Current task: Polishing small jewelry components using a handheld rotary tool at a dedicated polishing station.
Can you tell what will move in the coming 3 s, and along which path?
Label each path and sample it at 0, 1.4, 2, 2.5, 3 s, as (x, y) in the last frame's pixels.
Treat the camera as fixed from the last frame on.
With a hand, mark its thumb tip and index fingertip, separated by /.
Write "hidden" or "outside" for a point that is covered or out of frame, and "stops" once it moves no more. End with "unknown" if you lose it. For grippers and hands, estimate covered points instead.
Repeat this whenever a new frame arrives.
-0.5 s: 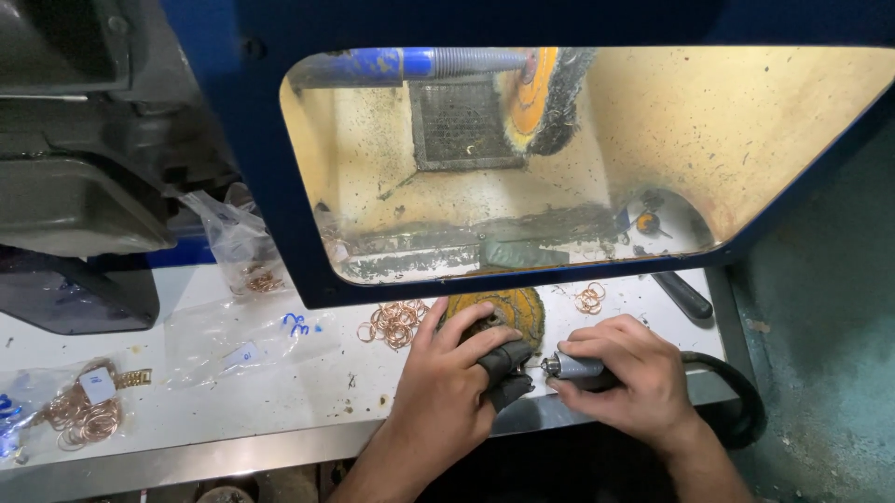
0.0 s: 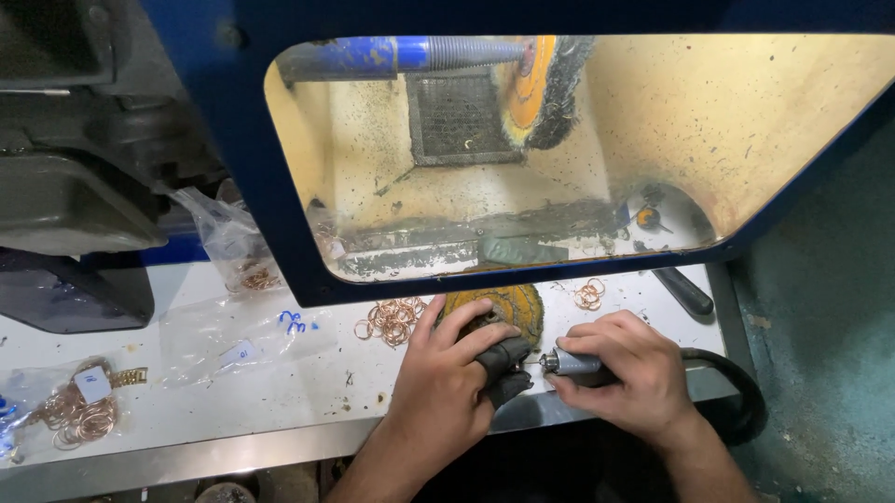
handheld rotary tool: (578, 363) (621, 355) (648, 327) stops
left hand: (495, 377)/(525, 351) (520, 380)/(514, 359) (519, 378)/(510, 352) (524, 386)/(515, 350) (413, 352)/(379, 316)
right hand: (547, 371)/(564, 344) (586, 359)/(616, 334) (615, 324)/(645, 307) stops

